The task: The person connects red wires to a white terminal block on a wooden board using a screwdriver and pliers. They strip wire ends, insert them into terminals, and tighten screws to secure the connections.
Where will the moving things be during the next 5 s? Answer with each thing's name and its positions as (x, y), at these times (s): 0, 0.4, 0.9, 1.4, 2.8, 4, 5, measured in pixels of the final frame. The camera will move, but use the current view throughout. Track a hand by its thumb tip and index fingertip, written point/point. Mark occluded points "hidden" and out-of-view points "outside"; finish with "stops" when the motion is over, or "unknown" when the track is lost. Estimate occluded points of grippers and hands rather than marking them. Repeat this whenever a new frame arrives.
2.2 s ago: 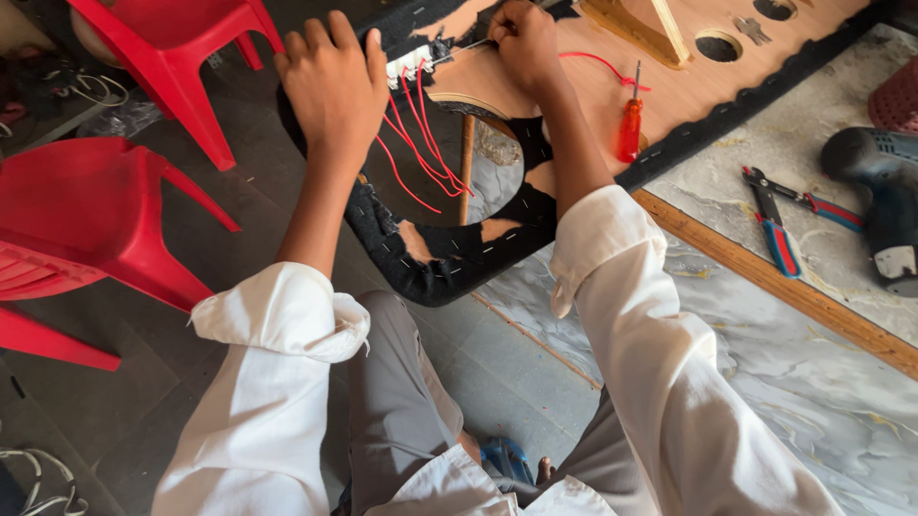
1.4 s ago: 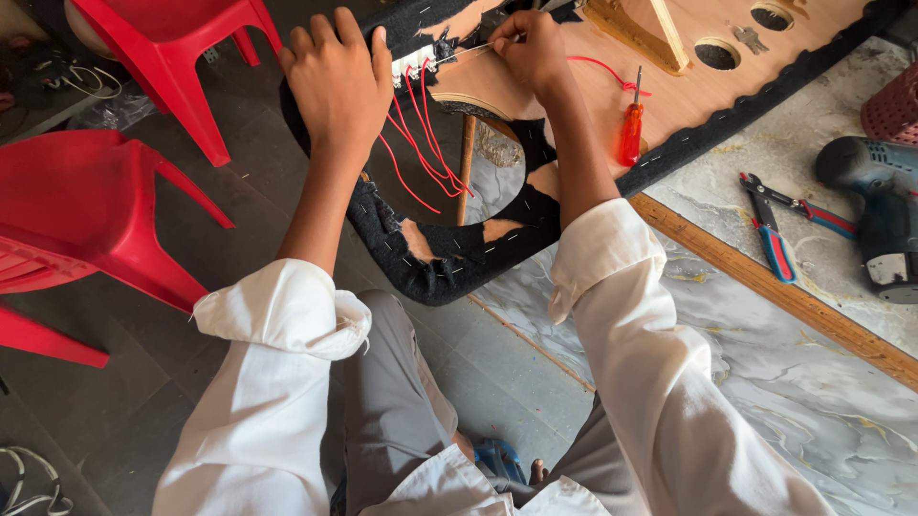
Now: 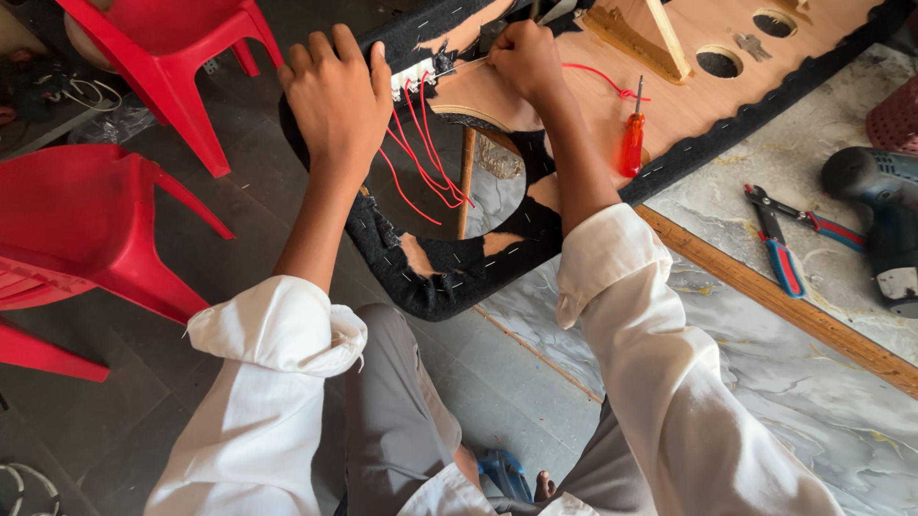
left hand: (377, 44)/(343, 53) (377, 43)/(341, 51) (376, 43)/(341, 52) (378, 54)/(342, 46) (428, 87)/(421, 71) (427, 70)/(423, 70) (418, 120)/(417, 85)

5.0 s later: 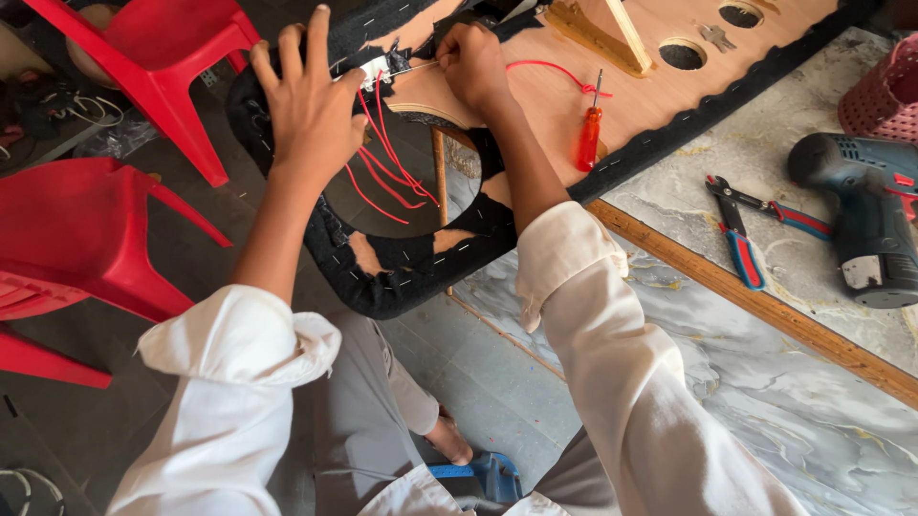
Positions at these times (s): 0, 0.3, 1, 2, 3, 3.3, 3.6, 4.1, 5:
thin bare metal wire: (413, 69) (412, 68) (413, 64) (410, 65) (425, 52) hidden hidden hidden hidden
left hand: (358, 121)/(352, 86) (361, 114)/(346, 90) (346, 96)/(348, 91) (334, 119)/(334, 95) (324, 125)/(319, 100) (319, 122)/(318, 64) (312, 115)/(324, 45) (330, 118)/(328, 54) (295, 119)/(254, 67)
right hand: (449, 55)/(446, 52) (449, 54)/(446, 51) (450, 55)/(446, 53) (429, 57)/(445, 41) (423, 60)/(445, 48) (421, 60)/(439, 48) (420, 62)/(434, 50) (425, 52)/(429, 47) (422, 69)/(420, 72)

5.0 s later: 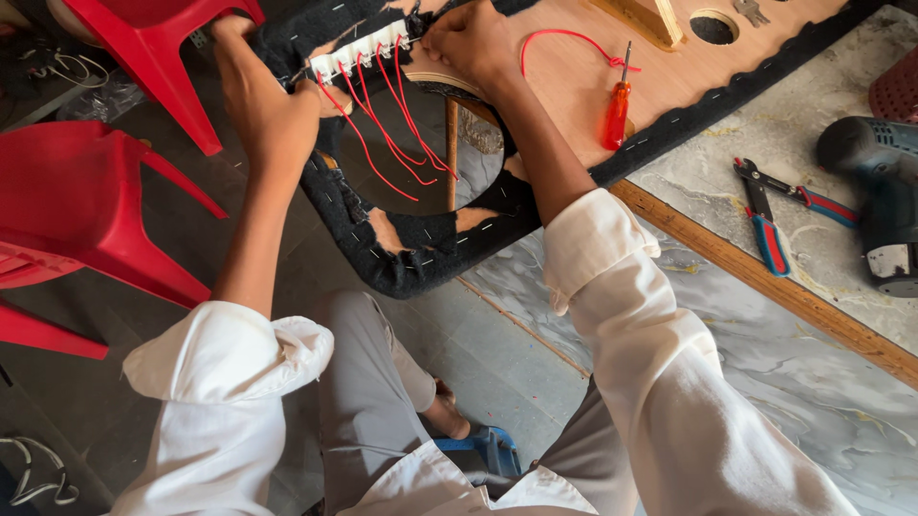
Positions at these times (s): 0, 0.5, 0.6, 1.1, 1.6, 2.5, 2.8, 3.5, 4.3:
red-handled screwdriver: (617, 107) (617, 107) (617, 107) (617, 107) (622, 77) (467, 96) stops
left hand: (296, 88)/(253, 28) (305, 89)/(258, 43) (303, 90)/(258, 43) (314, 85)/(253, 42) (324, 101)/(244, 33) (317, 104)/(243, 46) (315, 103)/(245, 48) (316, 104)/(246, 49) (314, 104)/(249, 54)
right hand: (432, 39)/(430, 43) (433, 37)/(428, 41) (433, 38)/(429, 42) outside/(476, 6) (617, 65)/(627, 42) (455, 78)/(444, 58) (453, 75)/(439, 57) stops

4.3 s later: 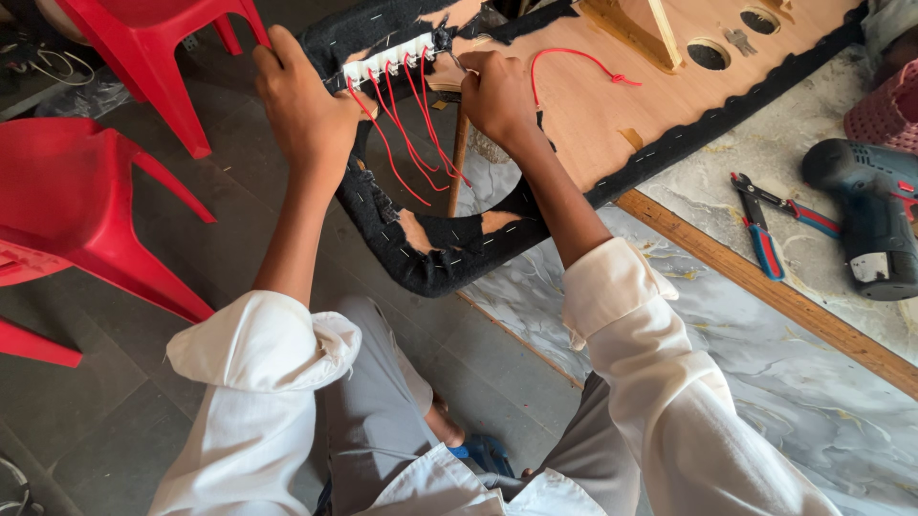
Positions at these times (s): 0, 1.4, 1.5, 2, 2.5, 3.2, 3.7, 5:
red-handled screwdriver: (492, 93) (487, 90) (488, 90) (490, 92) (490, 92) (489, 96) (403, 139) (408, 150)
left hand: (347, 97)/(292, 44) (352, 99)/(289, 43) (352, 99)/(289, 45) (349, 99)/(287, 43) (352, 88)/(291, 37) (306, 65)/(305, 41) (300, 49)/(298, 36) (290, 49)/(301, 68)
right hand: (474, 74)/(462, 61) (470, 71)/(461, 61) (469, 71)/(460, 63) (475, 73)/(464, 64) (475, 77)/(465, 65) (472, 79)/(464, 66) (381, 133)/(381, 128) (414, 158)/(406, 134)

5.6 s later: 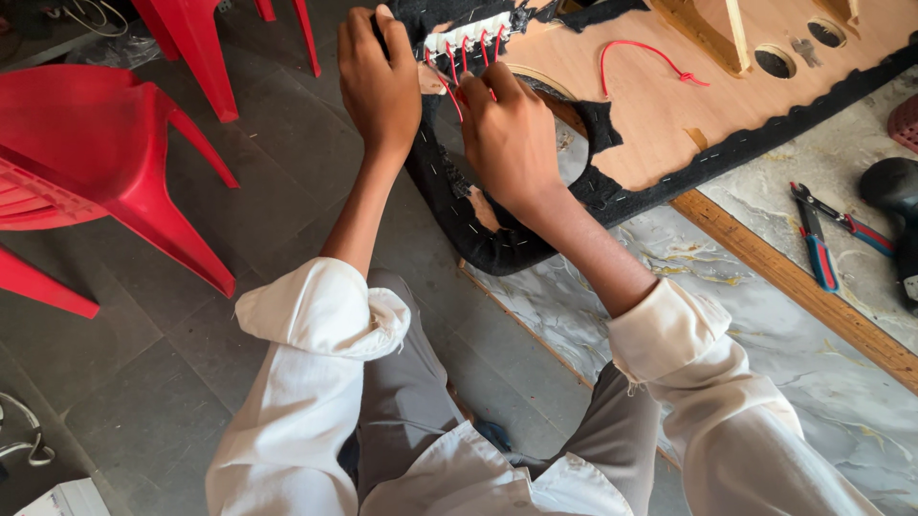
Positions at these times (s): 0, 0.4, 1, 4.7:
red-handled screwdriver: (491, 109) (485, 101) (478, 106) outside
left hand: (384, 13)/(387, 28) (383, 12)/(388, 28) (382, 12)/(387, 21) (436, 1)/outside
right hand: (468, 106)/(464, 87) (474, 100)/(464, 83) (467, 120)/(455, 87) (538, 7)/(533, 21)

